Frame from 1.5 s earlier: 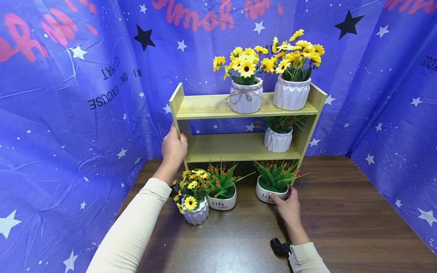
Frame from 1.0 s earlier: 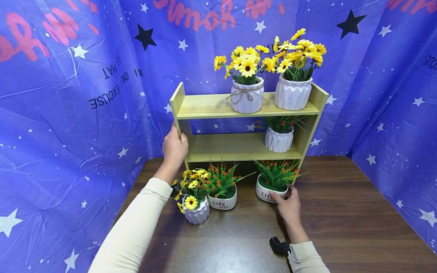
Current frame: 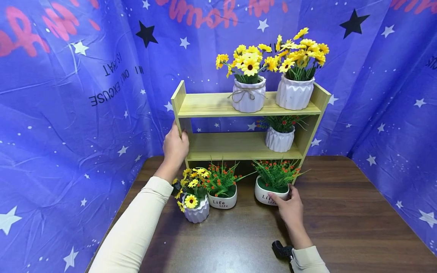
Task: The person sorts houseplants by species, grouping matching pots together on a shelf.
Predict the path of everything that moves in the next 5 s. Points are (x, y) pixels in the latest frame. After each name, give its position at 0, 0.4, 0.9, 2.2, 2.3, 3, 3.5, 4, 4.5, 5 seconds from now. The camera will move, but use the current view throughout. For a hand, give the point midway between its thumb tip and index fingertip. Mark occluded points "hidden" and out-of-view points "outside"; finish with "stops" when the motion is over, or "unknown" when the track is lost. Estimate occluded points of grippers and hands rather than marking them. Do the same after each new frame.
white oval "Life" pot with orange-flowered grass: (272, 187) (275, 187) (273, 178) (249, 144) (248, 144) (246, 140) stops
left hand: (181, 123) (182, 124) (181, 124) (178, 101) (177, 100) (176, 98) (181, 97) (181, 100) stops
right hand: (280, 189) (284, 189) (284, 180) (257, 143) (256, 142) (256, 138) (264, 159) (246, 181) (233, 191) (229, 191)

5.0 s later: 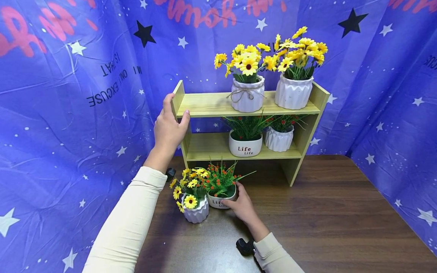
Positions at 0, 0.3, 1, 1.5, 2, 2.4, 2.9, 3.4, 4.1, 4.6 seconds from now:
white oval "Life" pot with orange-flowered grass: (221, 192) (221, 192) (221, 192) (224, 190) (227, 190) (226, 181) (216, 157) (209, 150) (208, 142) (208, 141)
right hand: (228, 191) (228, 191) (228, 192) (231, 191) (235, 190) (236, 182) (227, 158) (217, 150) (215, 139) (218, 142)

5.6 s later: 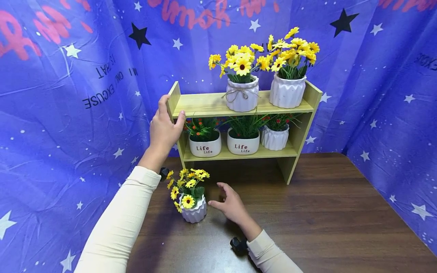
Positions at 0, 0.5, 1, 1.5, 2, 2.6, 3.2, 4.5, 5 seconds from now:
white ribbed pot of yellow daisies: (192, 201) (192, 201) (192, 201) (191, 201) (191, 201) (193, 202) (192, 203) (204, 192) (214, 175)
right hand: (212, 194) (201, 204) (196, 206) (193, 205) (193, 205) (195, 204) (194, 205) (207, 195) (218, 178)

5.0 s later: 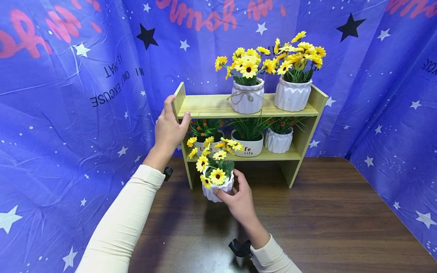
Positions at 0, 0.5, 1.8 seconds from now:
white ribbed pot of yellow daisies: (217, 176) (227, 144) (206, 94)
right hand: (221, 179) (232, 148) (211, 96)

